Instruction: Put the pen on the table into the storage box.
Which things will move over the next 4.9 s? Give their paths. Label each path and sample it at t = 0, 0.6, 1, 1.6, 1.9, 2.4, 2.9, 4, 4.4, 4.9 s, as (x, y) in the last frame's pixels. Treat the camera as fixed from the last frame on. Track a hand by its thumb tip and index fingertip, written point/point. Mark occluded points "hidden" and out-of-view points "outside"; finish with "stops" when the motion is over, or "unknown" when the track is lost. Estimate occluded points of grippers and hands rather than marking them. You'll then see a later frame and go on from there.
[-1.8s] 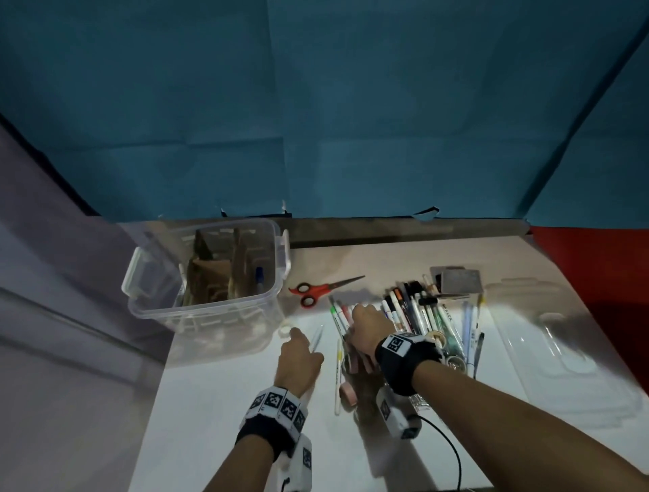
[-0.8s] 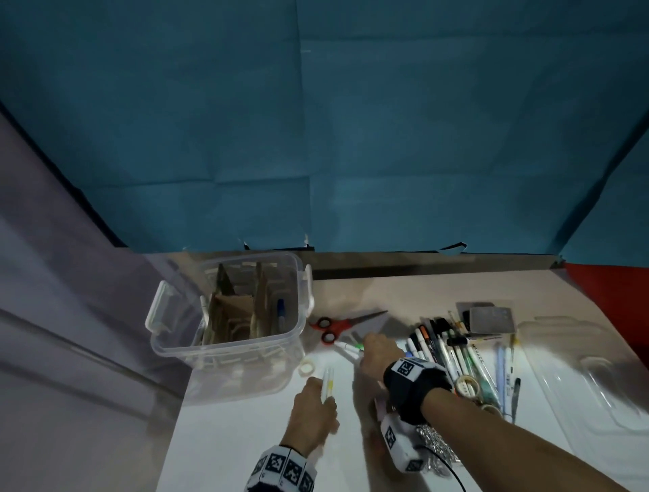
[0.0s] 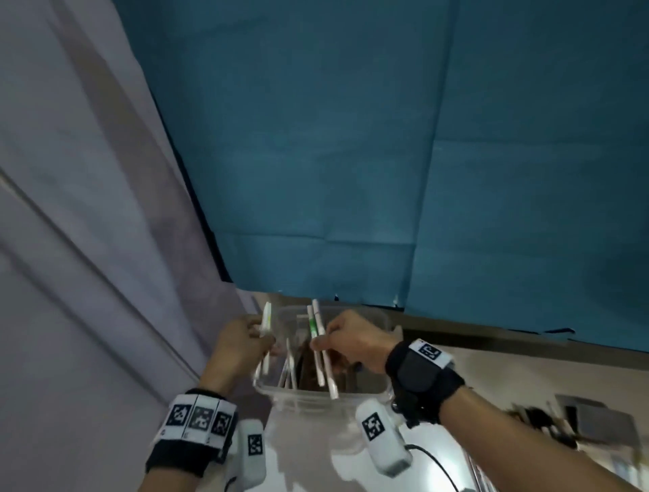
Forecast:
beige tape roll: outside outside outside (432, 464) (427, 455) (419, 441) stops
pink and red pens: hidden (482, 465) (482, 465) (482, 465) (482, 465) (468, 442) (473, 446) (469, 427) (379, 352) hidden
white pens, one with a teal band: hidden hidden hidden hidden hidden (481, 439) (491, 442) (492, 417) (416, 364) (297, 361)
left hand: (270, 345)/(273, 334) (346, 319)/(350, 316) (482, 468)/(479, 457) (433, 473)/(432, 461) (440, 458)/(434, 443) (474, 474)/(463, 473) (471, 481)/(457, 435) (474, 433)/(464, 443) (386, 357)/(386, 348) (279, 340)/(283, 338)
right hand: (318, 346)/(326, 353) (365, 319)/(367, 328) (496, 442)/(498, 450) (502, 490)/outside (497, 474)/(499, 483) (480, 472)/(496, 473) (500, 463)/(504, 465) (498, 439)/(501, 450) (408, 357)/(408, 365) (299, 330)/(307, 338)

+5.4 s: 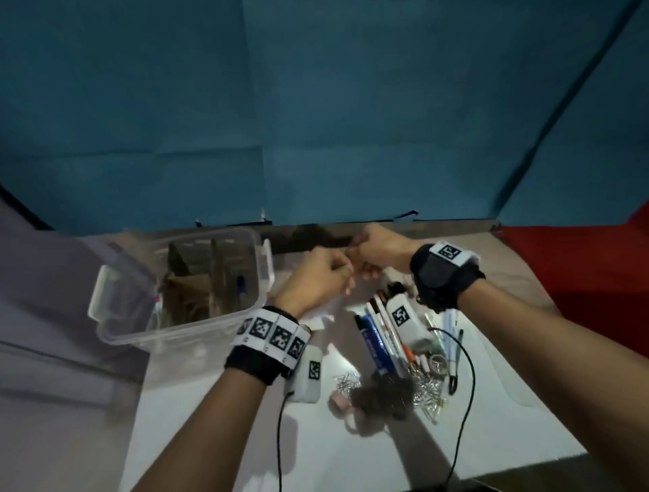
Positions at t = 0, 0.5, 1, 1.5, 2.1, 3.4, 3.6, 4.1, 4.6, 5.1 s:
white marker with black cap: (365, 338) (363, 323) (341, 329) (343, 319) (345, 305) hidden hidden hidden hidden hidden
thick blue marker: (377, 345) (377, 345) (377, 345) (372, 336) (346, 323) hidden hidden (245, 291) stops
white marker: hidden hidden (382, 294) (373, 316) (366, 287) hidden hidden hidden hidden hidden
left hand: (344, 270)/(351, 280) (369, 336)/(365, 337) (346, 330)/(332, 327) (378, 342)/(363, 338) (353, 314)/(347, 322) (136, 273)/(151, 267) (253, 243)/(262, 244) (360, 325)/(362, 328) (372, 334)/(355, 331) (368, 333)/(354, 331)
right hand: (352, 256)/(351, 268) (387, 329)/(385, 323) (387, 313)/(389, 314) (389, 333)/(390, 326) (369, 306)/(370, 311) (175, 258)/(184, 268) (265, 233)/(268, 240) (385, 323)/(386, 323) (378, 334)/(385, 327) (375, 339)/(386, 336)

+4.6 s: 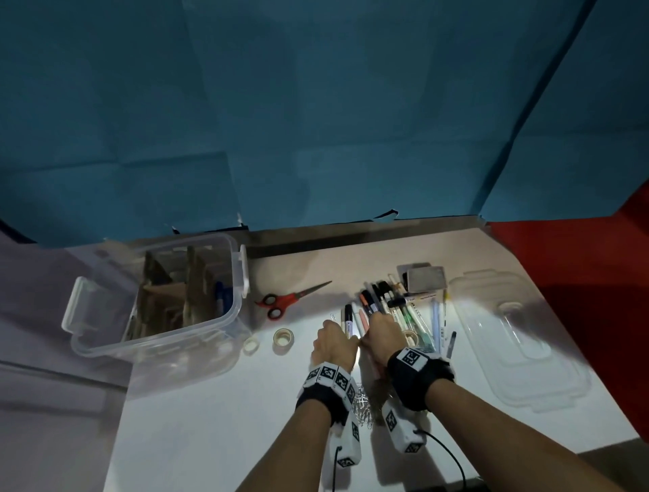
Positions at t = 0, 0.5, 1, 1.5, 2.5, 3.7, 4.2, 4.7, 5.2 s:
orange and white pens: (362, 321) (364, 327) (383, 309) (363, 292) (313, 246) (403, 288) (283, 260) (111, 295) hidden
pale marker with black cap: (349, 322) (349, 321) (346, 318) (340, 297) hidden hidden hidden hidden hidden
thin white pens: hidden hidden hidden hidden (284, 287) (359, 312) (251, 290) (99, 327) hidden
left hand: (355, 338)/(338, 335) (352, 336)/(338, 335) (340, 340)/(338, 333) (349, 302)/(351, 305) (299, 259)/(309, 272) (370, 318)/(360, 328) (263, 272)/(268, 270) (91, 294)/(101, 285) (237, 256)/(247, 255)
right hand: (362, 337)/(370, 330) (360, 342)/(371, 338) (382, 296)/(379, 306) (345, 291)/(349, 301) (286, 242)/(292, 260) (399, 294)/(398, 296) (268, 266)/(280, 267) (99, 291)/(105, 292) (254, 262)/(262, 274)

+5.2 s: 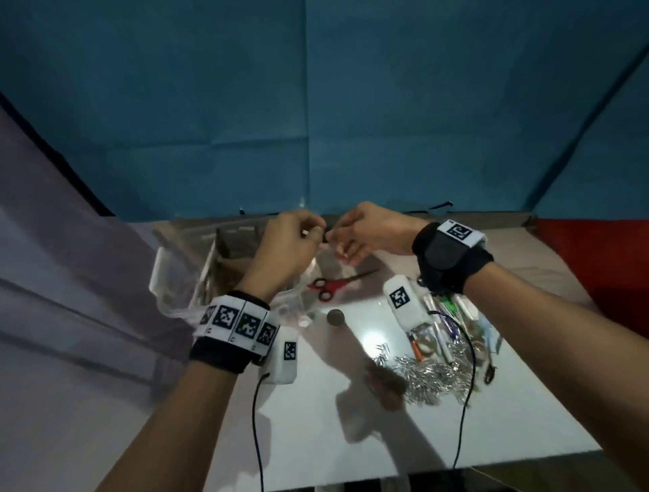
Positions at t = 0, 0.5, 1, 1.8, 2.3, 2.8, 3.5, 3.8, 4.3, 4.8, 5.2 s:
pale marker with black cap: hidden (422, 301) (422, 301) (422, 301) (422, 301) (422, 301) (360, 265) (286, 268) hidden hidden hidden
black and orange pen: hidden (412, 336) (384, 296) (383, 295) (414, 298) (371, 284) (349, 232) (267, 232) (155, 245) (165, 245) (179, 263)
pair of white pens: hidden hidden hidden (422, 294) (427, 300) (426, 297) (418, 257) (340, 251) (210, 253) (190, 280) hidden
left hand: (317, 230)/(325, 230) (404, 320)/(412, 321) (390, 321)/(384, 305) (390, 304)/(377, 299) (419, 308)/(406, 307) (380, 293)/(382, 301) (358, 246)/(349, 258) (283, 246)/(280, 257) (175, 267)/(167, 272) (172, 255)/(169, 263) (201, 253)/(200, 256)
right hand: (329, 237)/(334, 249) (432, 312)/(435, 318) (438, 304)/(432, 298) (421, 306)/(430, 310) (422, 308)/(434, 307) (420, 310)/(432, 313) (416, 255)/(415, 261) (330, 246)/(338, 251) (198, 252)/(202, 257) (178, 247)/(197, 265) (274, 240)/(284, 249)

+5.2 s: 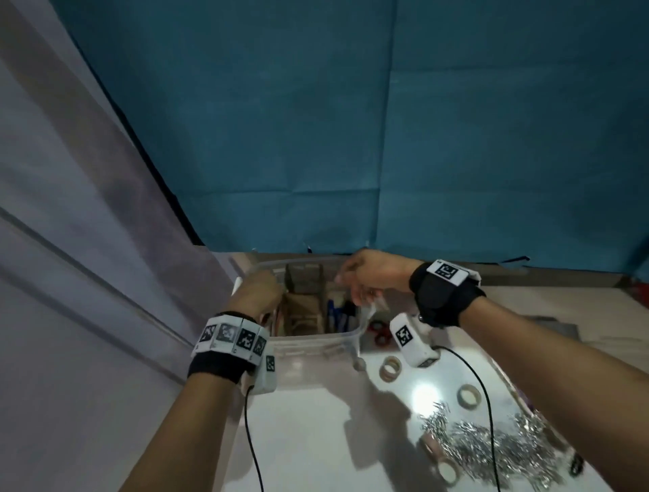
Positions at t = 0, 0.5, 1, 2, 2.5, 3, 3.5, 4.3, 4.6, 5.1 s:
black and orange pen: (252, 293) (263, 315) stops
blue and white pens: hidden hidden hidden (491, 344) (488, 358) (471, 355) (328, 310) hidden hidden hidden
bunch of black-capped markers: hidden (522, 359) (510, 344) (570, 352) (538, 342) (509, 327) (358, 270) (342, 312) stops
left hand: (274, 287)/(271, 288) (495, 324)/(496, 341) (510, 363)/(503, 364) (500, 338)/(497, 352) (503, 355)/(504, 358) (490, 355)/(484, 350) (340, 296)/(339, 293) (301, 280)/(306, 285) (457, 315)/(460, 326) (513, 358)/(515, 368)
right hand: (340, 282)/(348, 291) (510, 323)/(511, 328) (523, 368)/(520, 358) (591, 373)/(589, 369) (562, 363)/(552, 347) (526, 333)/(527, 333) (349, 268)/(358, 280) (402, 293)/(411, 307) (503, 311)/(513, 325) (550, 367)/(543, 362)

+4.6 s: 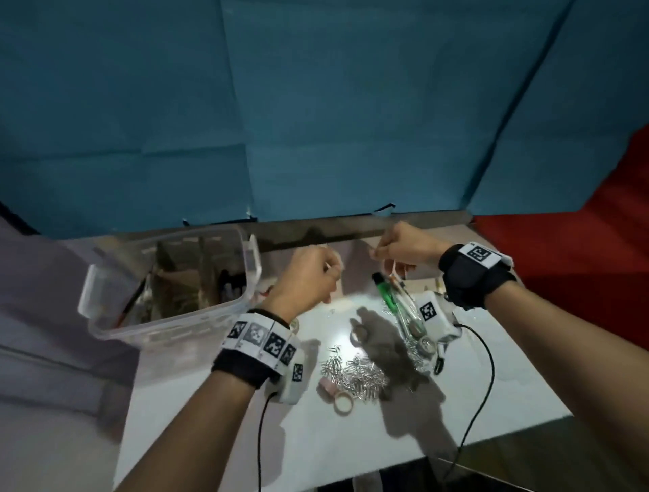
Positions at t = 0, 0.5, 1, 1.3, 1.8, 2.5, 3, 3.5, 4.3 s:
green highlighter: (385, 293) (385, 293) (379, 298) (374, 280) (364, 294) (364, 294) (364, 294) hidden hidden
white and clear pens: hidden hidden hidden hidden (401, 294) (373, 292) (344, 268) (153, 267) hidden
white pen with orange band: hidden hidden hidden hidden hidden (393, 282) (381, 244) (190, 265) hidden
left hand: (333, 264)/(337, 273) (389, 295)/(391, 303) (393, 312)/(384, 308) (394, 287)/(397, 289) (401, 300)/(394, 291) (378, 279)/(376, 286) (347, 257)/(350, 265) (162, 281)/(158, 260) (257, 227)/(266, 230)
right hand: (373, 254)/(382, 265) (418, 296)/(413, 294) (414, 293)/(410, 286) (413, 299)/(413, 293) (414, 297)/(418, 293) (397, 288)/(403, 290) (385, 257)/(388, 259) (184, 272)/(193, 281) (274, 235)/(279, 247)

